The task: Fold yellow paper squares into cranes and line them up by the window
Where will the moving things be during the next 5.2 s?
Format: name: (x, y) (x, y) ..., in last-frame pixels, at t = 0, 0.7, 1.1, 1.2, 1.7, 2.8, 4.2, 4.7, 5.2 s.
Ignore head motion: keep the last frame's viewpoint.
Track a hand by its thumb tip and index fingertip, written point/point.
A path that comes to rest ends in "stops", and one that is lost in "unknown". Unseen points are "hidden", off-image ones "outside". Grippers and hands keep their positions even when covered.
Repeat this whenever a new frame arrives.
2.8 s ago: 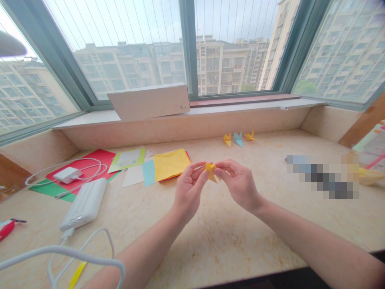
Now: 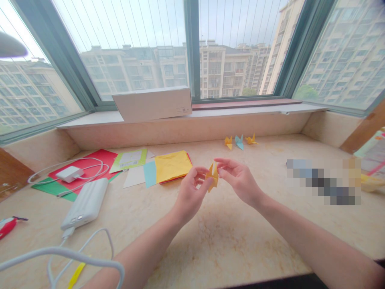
yellow paper crane: (212, 177) (210, 181) (209, 180) (209, 180) (207, 185) (208, 177) (207, 180) stops
right hand: (218, 171)/(214, 162) (217, 174)/(216, 175) (216, 177)/(214, 176) (216, 177)/(214, 177) (214, 177)/(213, 178) (212, 178)/(211, 184) (212, 178)/(213, 183) (213, 178)/(214, 183) (215, 177)/(215, 181)

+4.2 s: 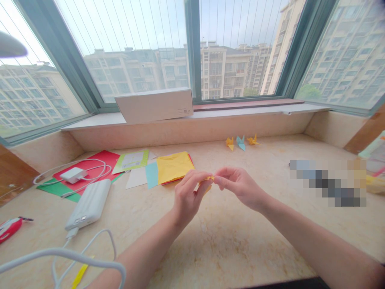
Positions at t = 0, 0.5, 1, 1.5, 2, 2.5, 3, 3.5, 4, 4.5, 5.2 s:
yellow paper crane: (209, 181) (210, 182) (210, 182) (211, 191) (209, 187) (209, 187) (209, 188) (207, 186) (211, 180) (211, 178) (210, 182)
left hand: (209, 182)/(213, 179) (208, 183)/(212, 180) (209, 182)/(213, 179) (211, 183)/(211, 180) (209, 175)/(206, 174) (210, 175)/(204, 170) (210, 175)/(200, 163) (209, 173)/(201, 163) (210, 173)/(201, 162) (211, 174)/(207, 172) (207, 172)/(202, 172)
right hand: (214, 179)/(215, 184) (215, 179)/(216, 184) (217, 178)/(217, 182) (218, 178)/(218, 183) (219, 175)/(216, 181) (214, 178)/(212, 182) (216, 175)/(214, 181) (214, 175)/(213, 179) (218, 174)/(218, 178) (220, 171)/(218, 176) (214, 179)/(209, 178)

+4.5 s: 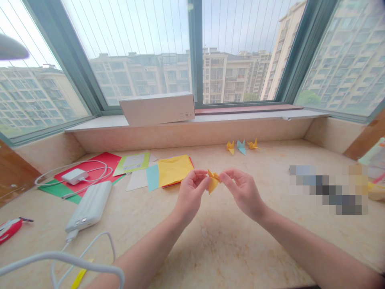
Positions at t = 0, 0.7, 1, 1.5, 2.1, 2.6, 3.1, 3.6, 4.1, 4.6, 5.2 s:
yellow paper crane: (212, 181) (212, 185) (214, 180) (215, 178) (213, 177) (214, 175) (213, 173) (213, 172) (214, 178) (218, 177) (223, 176)
left hand: (212, 178)/(208, 175) (208, 175)/(203, 175) (205, 174)/(207, 174) (204, 173)/(203, 176) (210, 178)/(209, 175) (210, 175)/(206, 177) (215, 178)/(214, 185) (214, 178)/(216, 183) (217, 181)/(215, 190) (216, 182)/(213, 190) (217, 184)/(215, 188)
right hand: (221, 175)/(219, 180) (215, 182)/(210, 181) (217, 175)/(216, 177) (218, 173)/(218, 174) (217, 178)/(216, 179) (220, 175)/(219, 177) (219, 180)/(220, 183) (217, 179)/(216, 180) (220, 173)/(214, 175) (219, 173)/(218, 168) (225, 164)/(224, 167)

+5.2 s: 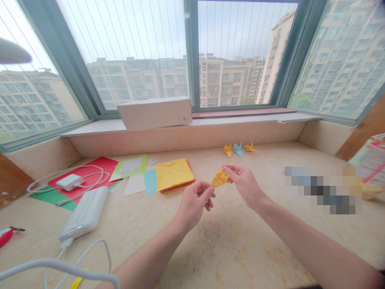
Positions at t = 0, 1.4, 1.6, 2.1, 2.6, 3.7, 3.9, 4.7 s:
yellow paper crane: (220, 179) (224, 179) (222, 182) (222, 188) (214, 181) (215, 180) (221, 183) (221, 181)
left hand: (215, 187)/(213, 191) (222, 192)/(220, 203) (220, 190)/(222, 203) (216, 189)/(220, 189) (210, 182)/(212, 183) (220, 188)/(219, 195) (224, 194)/(224, 199) (222, 192)/(224, 196)
right hand: (222, 167)/(222, 170) (225, 165)/(225, 163) (223, 167)/(223, 165) (217, 176)/(216, 172) (221, 172)/(219, 171) (219, 175)/(218, 170) (223, 168)/(224, 165) (223, 169)/(224, 165)

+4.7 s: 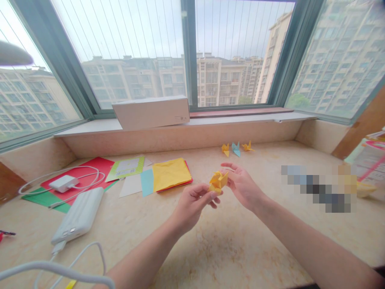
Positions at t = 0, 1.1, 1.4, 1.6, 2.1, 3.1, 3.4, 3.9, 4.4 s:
yellow paper crane: (218, 181) (216, 179) (209, 171) (209, 175) (208, 181) (200, 177) (203, 178) (207, 180) (218, 184)
left hand: (219, 193)/(221, 197) (216, 189)/(216, 194) (211, 183)/(212, 190) (212, 184)/(214, 189) (205, 183)/(209, 181) (205, 181)/(201, 176) (204, 181)/(202, 178) (208, 182)/(209, 184) (217, 190)/(213, 196)
right hand: (220, 169)/(221, 165) (221, 170)/(220, 167) (219, 169)/(218, 168) (215, 176)/(213, 175) (214, 182)/(211, 183) (211, 185)/(209, 176) (211, 185)/(208, 177) (218, 174)/(216, 169) (217, 170)/(218, 167)

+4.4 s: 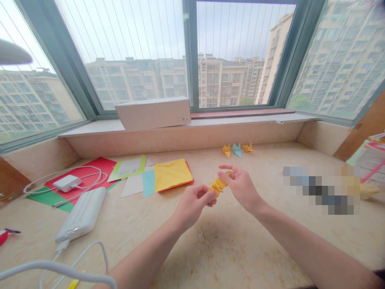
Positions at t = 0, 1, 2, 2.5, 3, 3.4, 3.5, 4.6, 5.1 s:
yellow paper crane: (219, 185) (208, 179) (220, 174) (233, 163) (223, 151) (213, 151) stops
left hand: (218, 191)/(214, 196) (212, 183)/(214, 189) (208, 190)/(206, 202) (210, 194)/(207, 206) (213, 201)/(210, 212) (214, 204)/(211, 215) stops
right hand: (218, 171)/(219, 168) (215, 179)/(214, 174) (226, 169)/(222, 169) (238, 158)/(234, 158) (223, 145)/(220, 147) (212, 146)/(212, 143) stops

